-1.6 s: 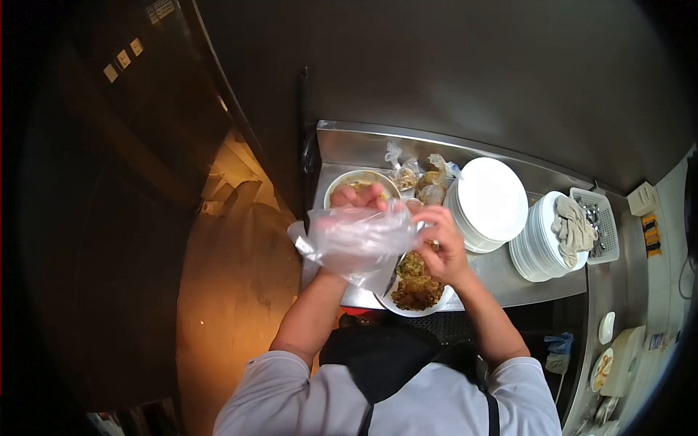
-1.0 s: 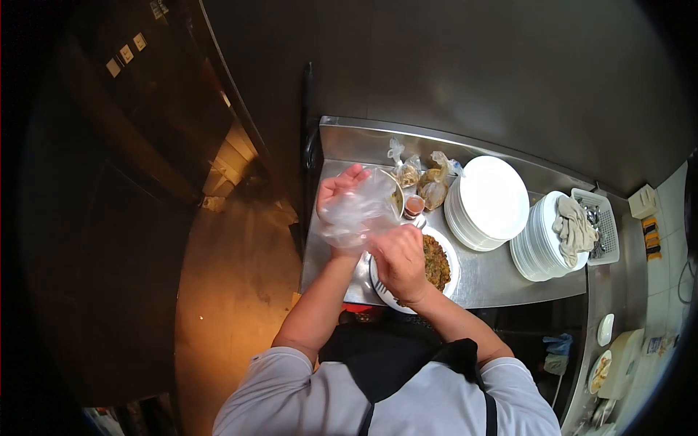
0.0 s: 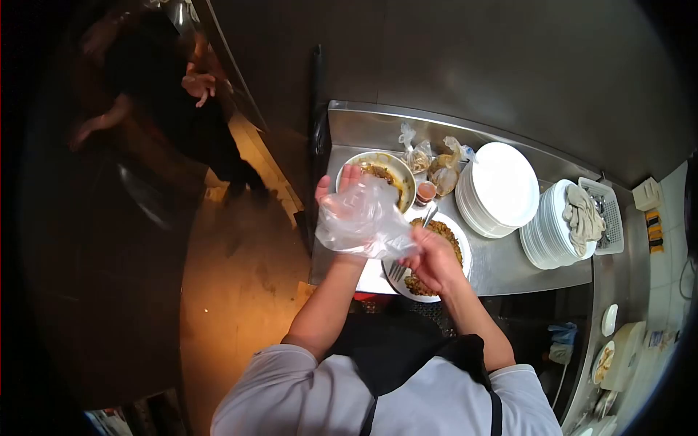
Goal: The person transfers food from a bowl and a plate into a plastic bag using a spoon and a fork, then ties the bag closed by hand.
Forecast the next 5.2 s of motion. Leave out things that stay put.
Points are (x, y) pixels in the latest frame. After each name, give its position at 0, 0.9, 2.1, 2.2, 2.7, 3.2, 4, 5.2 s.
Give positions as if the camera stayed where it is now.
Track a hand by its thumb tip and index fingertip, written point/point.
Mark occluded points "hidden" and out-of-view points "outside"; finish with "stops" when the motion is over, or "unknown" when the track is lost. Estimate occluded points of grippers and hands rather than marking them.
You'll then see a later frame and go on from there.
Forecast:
clear plastic bag: (363, 222) (364, 215) (322, 266) (316, 265) (299, 258) hidden hidden hidden
white bowl: (377, 181) (377, 181) (377, 181) (377, 181) (364, 184) (354, 190) hidden hidden
metal serving spoon: hidden hidden (371, 196) (371, 196) (371, 196) (371, 196) (371, 196) (513, 211)
left hand: (331, 197)/(326, 177) (332, 208)/(330, 155) (284, 255)/(310, 216) (278, 254)/(305, 215) (275, 236)/(291, 212) unknown
right hand: (419, 226)/(407, 235) (414, 251)/(431, 234) (396, 219)/(391, 240) (398, 215)/(392, 238) (372, 213)/(357, 224) (376, 227)/(367, 230) (492, 233)/(477, 229) (559, 217)/(546, 215)

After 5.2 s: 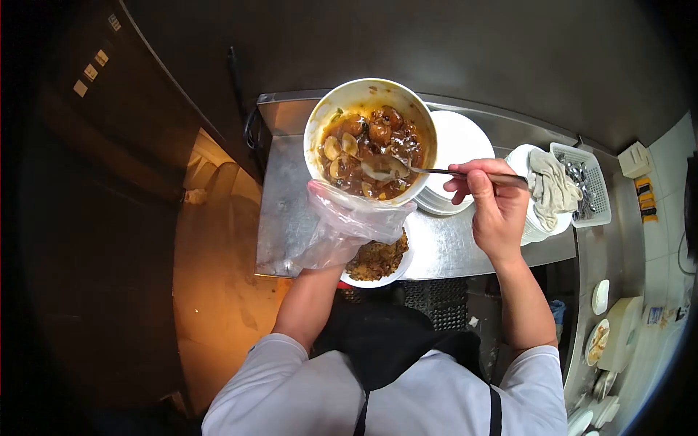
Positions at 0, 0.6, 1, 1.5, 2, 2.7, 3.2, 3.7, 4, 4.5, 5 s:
metal serving spoon: (428, 171) (398, 163) (391, 199) (403, 187) (413, 142) (414, 115) (414, 115) (414, 115) (403, 118) (411, 109) (397, 109)
right hand: (477, 169)/(462, 169) (437, 148)/(436, 151) (400, 216)/(415, 201) (418, 197)/(418, 186) (411, 129)/(438, 90) (432, 202)/(456, 178) (441, 173)/(447, 158) (391, 84)/(398, 59) (394, 115)/(396, 118) (424, 102)/(422, 107) (406, 95)/(406, 102)

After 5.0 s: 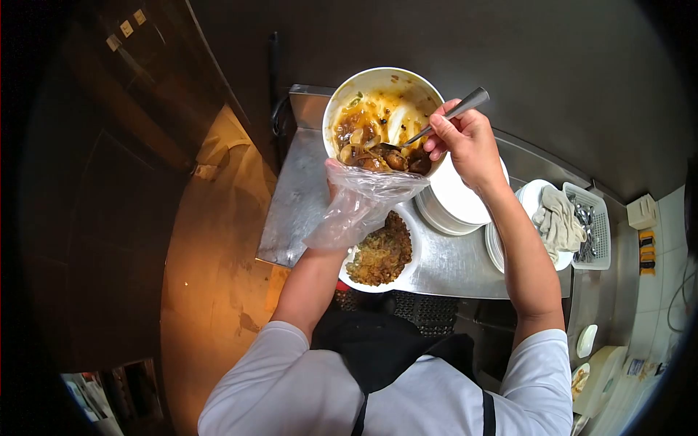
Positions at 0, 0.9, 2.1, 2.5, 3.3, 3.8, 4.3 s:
clear plastic bag: hidden hidden (310, 195) (269, 202) (283, 185) (276, 211) (256, 171)
white bowl: hidden hidden (358, 146) (309, 172) (321, 166) stops
metal serving spoon: (423, 132) (387, 113) (384, 153) (337, 177) (338, 165) (332, 166) (340, 167)
right hand: (433, 116)/(431, 122) (393, 113)/(409, 90) (395, 140)/(392, 137) (342, 165)/(343, 171) (333, 183)/(353, 178) (348, 170)/(352, 167) (360, 172)/(363, 172)

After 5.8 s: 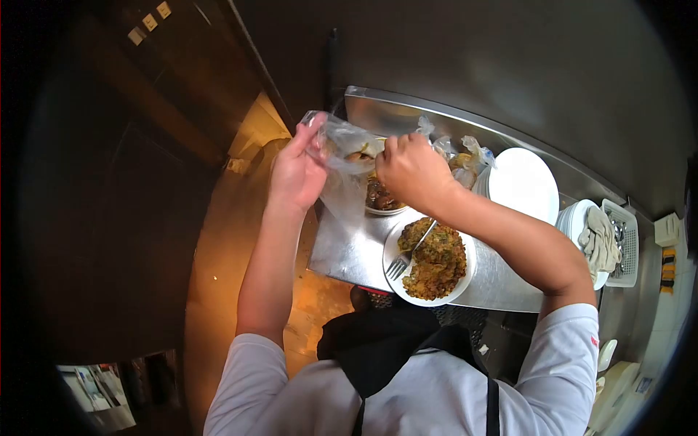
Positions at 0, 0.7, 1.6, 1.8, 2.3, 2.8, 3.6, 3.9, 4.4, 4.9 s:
clear plastic bag: (341, 161) (335, 207) (329, 203) (325, 200) (337, 194) (330, 203) (325, 202) (325, 200) (327, 203) (321, 205)
metal serving spoon: (371, 158) (389, 173) (389, 193) (395, 191) (377, 177) (360, 197) (384, 195) (395, 172) (358, 187) (383, 188)
left hand: (301, 122)/(322, 114) (299, 186)/(314, 170) (292, 187)/(306, 173) (293, 184)/(308, 169) (308, 173)/(319, 163) (296, 184)/(309, 170) (293, 188)/(305, 172) (296, 183)/(310, 169) (295, 187)/(308, 173) (284, 192)/(300, 176)
right hand: (396, 169)/(398, 162) (421, 191)/(419, 185) (403, 193)/(402, 191) (410, 190)/(408, 189) (411, 176)/(410, 178) (388, 211)/(386, 204) (406, 200)/(405, 200) (422, 179)/(420, 180) (390, 200)/(394, 196) (405, 192)/(401, 189)

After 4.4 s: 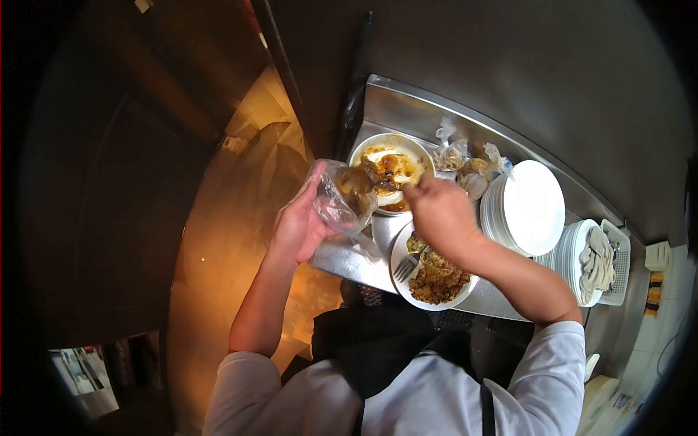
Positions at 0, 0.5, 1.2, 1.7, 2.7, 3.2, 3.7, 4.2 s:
clear plastic bag: (346, 201) (338, 202) (345, 199) (337, 209) (299, 208) (462, 242) (584, 362) (588, 376)
white bowl: (393, 172) (393, 172) (393, 172) (393, 172) (397, 181) (559, 387) outside outside
metal serving spoon: (384, 187) (400, 187) (420, 167) (404, 181) (434, 170) (434, 170) hidden hidden
left hand: (313, 180)/(325, 165) (300, 185)/(316, 167) (312, 178)/(326, 162) (300, 193)/(313, 174) (249, 199)/(267, 165) (446, 234)/(456, 201) (606, 345)/(607, 334) (604, 362)/(599, 359)
right hand: (416, 204)/(420, 200) (422, 193)/(417, 190) (450, 180)/(446, 176) (436, 201)/(435, 196) (407, 220)/(401, 217) (533, 411)/(532, 402) outside (558, 409)/(563, 408)

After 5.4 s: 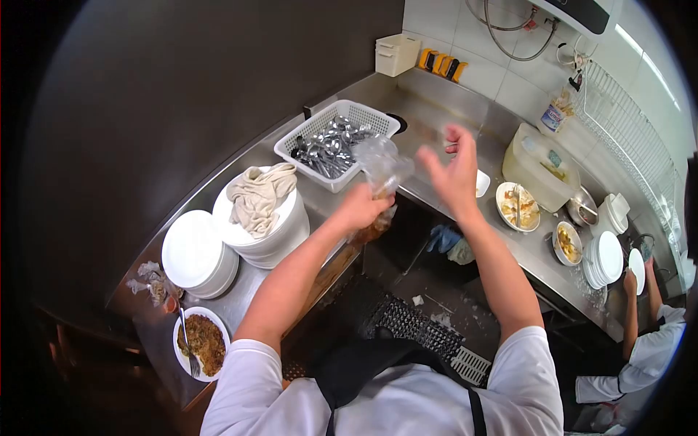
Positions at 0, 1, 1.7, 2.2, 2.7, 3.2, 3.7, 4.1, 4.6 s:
clear plastic bag: (380, 185) (450, 167) (318, 267) (252, 308) (242, 317) (238, 312) (233, 314) (239, 316) (242, 316)
left hand: (392, 201)/(389, 190) (441, 154)/(435, 149) (307, 257)/(301, 255) (243, 299)/(242, 293) (236, 309)/(234, 304) (229, 301)/(228, 298) (228, 301)/(226, 300) (232, 304)/(230, 304) (238, 305)/(238, 301)
right hand: (411, 153)/(436, 126) (410, 161)/(399, 168) (303, 248)/(313, 253) (247, 294)/(237, 287) (241, 311)/(242, 305) (233, 298)/(238, 294) (231, 303)/(220, 295) (238, 304)/(230, 299) (241, 302)/(239, 296)

